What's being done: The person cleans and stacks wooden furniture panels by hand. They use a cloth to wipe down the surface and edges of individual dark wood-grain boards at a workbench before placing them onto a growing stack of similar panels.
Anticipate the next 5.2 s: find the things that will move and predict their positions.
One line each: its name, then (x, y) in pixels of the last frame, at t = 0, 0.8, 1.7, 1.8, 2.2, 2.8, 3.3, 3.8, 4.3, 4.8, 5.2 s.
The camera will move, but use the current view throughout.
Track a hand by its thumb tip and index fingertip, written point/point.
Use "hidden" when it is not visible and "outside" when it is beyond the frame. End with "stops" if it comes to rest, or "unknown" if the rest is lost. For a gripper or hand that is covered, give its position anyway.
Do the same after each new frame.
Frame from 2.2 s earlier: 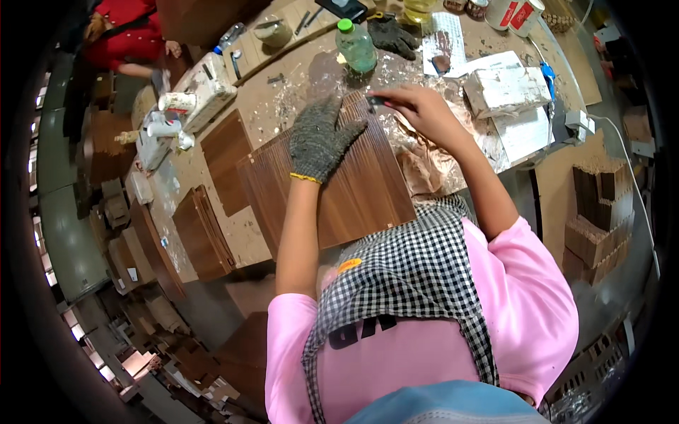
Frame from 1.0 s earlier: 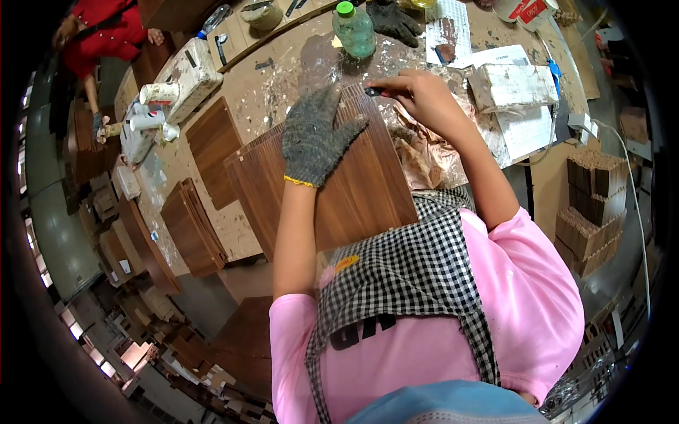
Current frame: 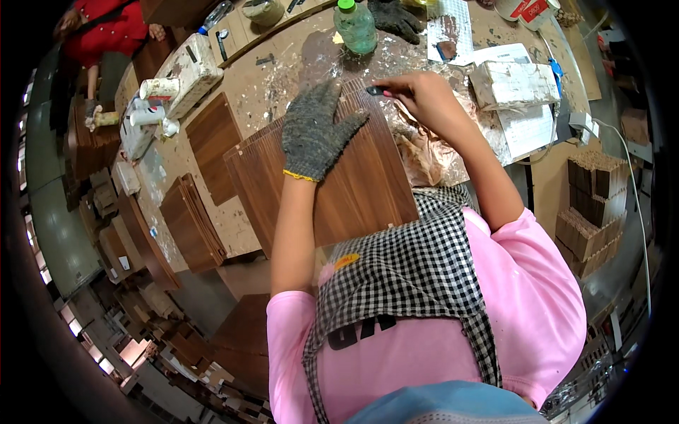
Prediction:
stained pale pink cloth: (429, 146) (429, 146) (429, 146) (429, 146) (429, 146) (429, 146) (429, 146) (429, 146) (429, 146) (442, 147) (359, 129)
thin metal scraper blade: (376, 90) (382, 97) (376, 82) (378, 74) (373, 94) (374, 82) (384, 105) (406, 92) (518, 66) (523, 82) (523, 82)
left hand: (364, 116)/(334, 84) (364, 116)/(333, 85) (364, 116)/(334, 84) (365, 116)/(335, 83) (367, 116)/(338, 82) (367, 115)/(335, 83) (365, 114)/(333, 83) (364, 112)/(332, 82) (361, 108)/(330, 78) (297, 85)/(291, 71) (319, 95)/(312, 84)
right hand: (388, 96)/(377, 85) (394, 100)/(381, 89) (381, 87)/(376, 77) (380, 78)/(375, 68) (387, 96)/(374, 88) (387, 89)/(373, 77) (396, 108)/(384, 95) (415, 95)/(407, 82) (519, 69)/(524, 62) (454, 131)/(456, 118) (356, 108)/(341, 86)

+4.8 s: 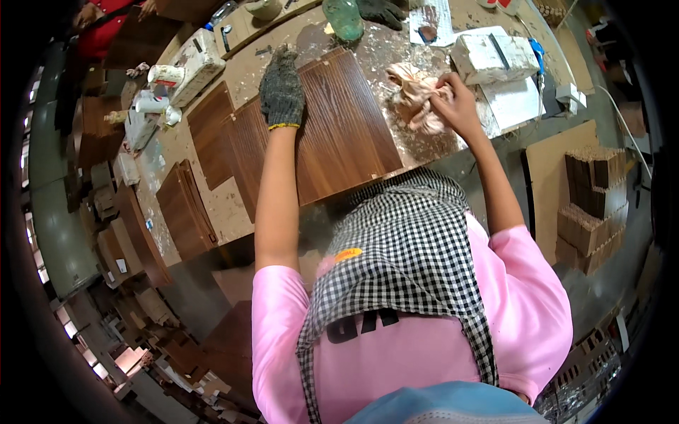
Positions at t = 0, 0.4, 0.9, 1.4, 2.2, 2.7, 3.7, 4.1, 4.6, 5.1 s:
dark wood-grain panel: (317, 132) (315, 133) (313, 131) (313, 129) (314, 131) (317, 131) (308, 134) (306, 134) (306, 137) (300, 143)
stained pale pink cloth: (419, 95) (337, 70) (422, 90) stops
small dark sanding block: (426, 33) (426, 33) (426, 33) (419, 28) (361, 47) (375, 76) (345, 54) (355, 45) (357, 36) (338, 50)
left hand: (288, 55)/(285, 48) (309, 67)/(303, 61) (310, 66)/(307, 62) (310, 66)/(308, 65) (316, 67)/(314, 63) (314, 65)/(313, 62) (260, 154)/(232, 150) (264, 156)/(236, 151) stops
right hand: (437, 97)/(437, 86) (341, 74)/(328, 57) (427, 80)/(428, 66) (418, 32)/(424, 31) (375, 60)/(358, 42) (388, 88)/(372, 68) (361, 50)/(341, 45) (367, 45)/(353, 37) (370, 38)/(357, 28) (348, 45)/(336, 36)

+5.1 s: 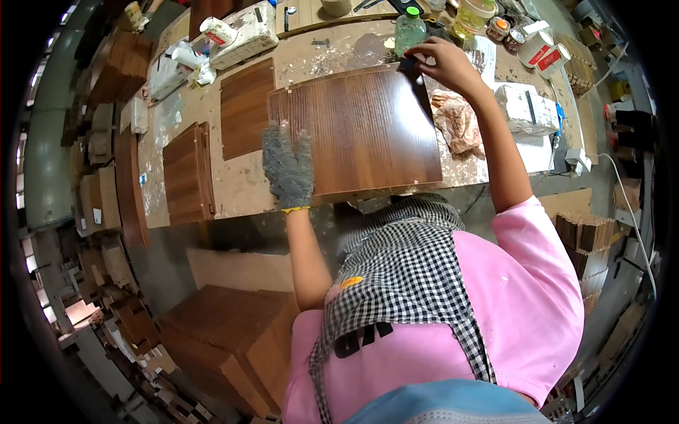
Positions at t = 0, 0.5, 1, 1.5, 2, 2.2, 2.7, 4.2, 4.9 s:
dark wood-grain panel: (359, 132) (323, 140) (329, 134) (308, 140) (331, 136) (336, 135) (331, 138) (347, 139) (353, 140)
small dark sanding block: (410, 64) (328, 80) (277, 91) (258, 100) (240, 173) (223, 209) (254, 138) (274, 202) (370, 205)
left hand: (305, 137)/(284, 124) (297, 194)/(276, 173) (304, 192)/(297, 167) (297, 199)/(283, 170) (316, 194)/(288, 166) (318, 194)/(292, 166) (266, 201)/(251, 185) (313, 123)/(289, 96) (310, 126)/(282, 99)
right hand: (416, 63)/(408, 52) (345, 79)/(345, 71) (294, 91)/(291, 82) (281, 93)/(271, 86) (301, 172)/(284, 161) (294, 195)/(274, 186) (289, 130)/(275, 120) (326, 211)/(310, 196) (415, 208)/(422, 192)

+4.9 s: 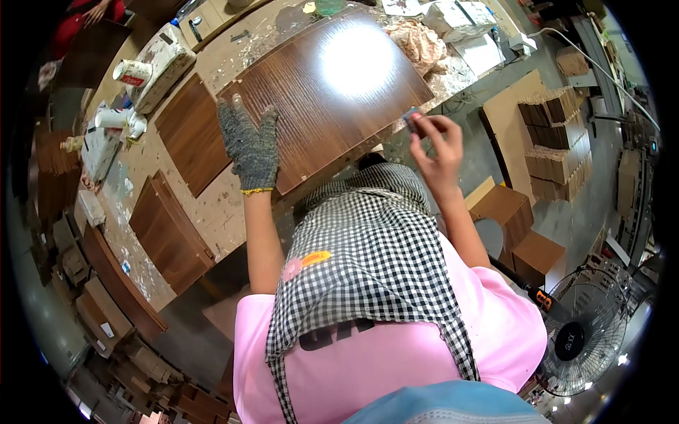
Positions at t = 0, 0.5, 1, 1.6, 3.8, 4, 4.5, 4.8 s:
stained pale pink cloth: (418, 46) (418, 46) (418, 46) (397, 55) outside outside outside outside
small dark sanding block: (413, 121) (445, 104) (446, 41) (392, 6) stops
green plastic bottle: (329, 6) (329, 6) (329, 6) (329, 6) outside outside (321, 1) outside
left hand: (273, 110)/(231, 97) (266, 111)/(232, 97) (261, 116)/(226, 104) (260, 130)/(221, 117) (321, 46)/(305, 36) (324, 47)/(308, 34) (253, 62)/(221, 53) (263, 141)/(226, 141)
right hand: (417, 137)/(419, 116) (442, 117)/(451, 98) (447, 53)/(451, 35) (403, 54)/(402, 39) outside outside outside outside

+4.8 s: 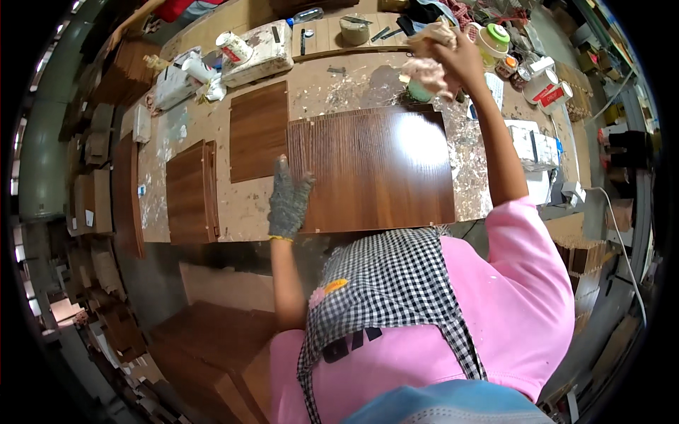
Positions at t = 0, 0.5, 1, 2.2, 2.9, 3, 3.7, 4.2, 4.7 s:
stained pale pink cloth: (431, 61) (442, 125) (462, 136) (339, 102) (334, 164) (387, 146) (477, 174) (437, 172) (421, 136)
left hand: (310, 178)/(281, 159) (329, 177)/(292, 150) (330, 175)/(293, 149) (318, 200)/(306, 174) (308, 202)/(300, 179) (306, 202)/(300, 177) (303, 201)/(301, 179) (379, 124)/(370, 106) (376, 126)/(367, 108)
right hand: (433, 47)/(436, 38) (454, 114)/(450, 109) (467, 131)/(467, 125) (337, 95)/(335, 87) (331, 155)/(338, 126) (389, 126)/(403, 107) (474, 157)/(474, 153) (435, 162)/(436, 152) (427, 135)/(423, 118)

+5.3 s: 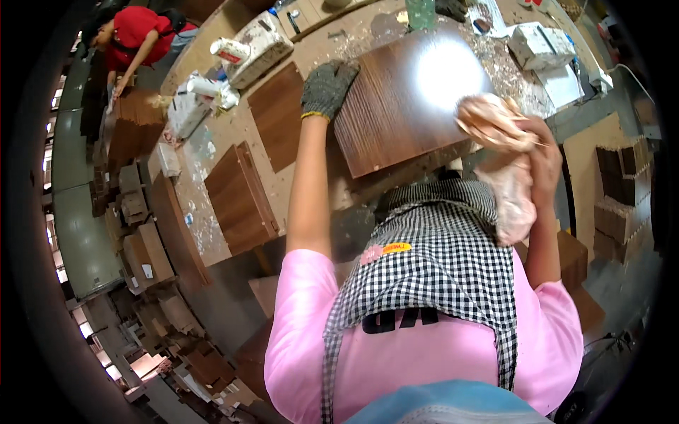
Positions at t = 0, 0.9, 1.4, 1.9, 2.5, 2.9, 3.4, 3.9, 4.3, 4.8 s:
dark wood-grain panel: (408, 103) (419, 101) (414, 101) (419, 101) (415, 100) (418, 97) (425, 98) (424, 93) (396, 100) (394, 99)
stained pale pink cloth: (502, 154) (365, 151) (373, 164) (399, 143) (531, 137) (475, 77) (529, 97) (481, 90) (477, 95) (488, 100)
left hand: (358, 69)/(340, 64) (356, 65)/(346, 61) (352, 69)/(344, 66) (347, 67)/(340, 66) (366, 63)/(351, 55) (411, 52)/(390, 43) (409, 51)/(386, 38) (418, 48)/(399, 33) (348, 130)/(326, 129) (346, 130)/(317, 121)
right hand: (527, 146)/(514, 125) (357, 158)/(350, 128) (389, 178)/(373, 161) (418, 166)/(403, 145) (533, 143)/(533, 142) (487, 110)/(486, 103) (521, 84)/(518, 78) (453, 29)/(445, 24) (471, 83)/(482, 80) (483, 73)/(486, 80)

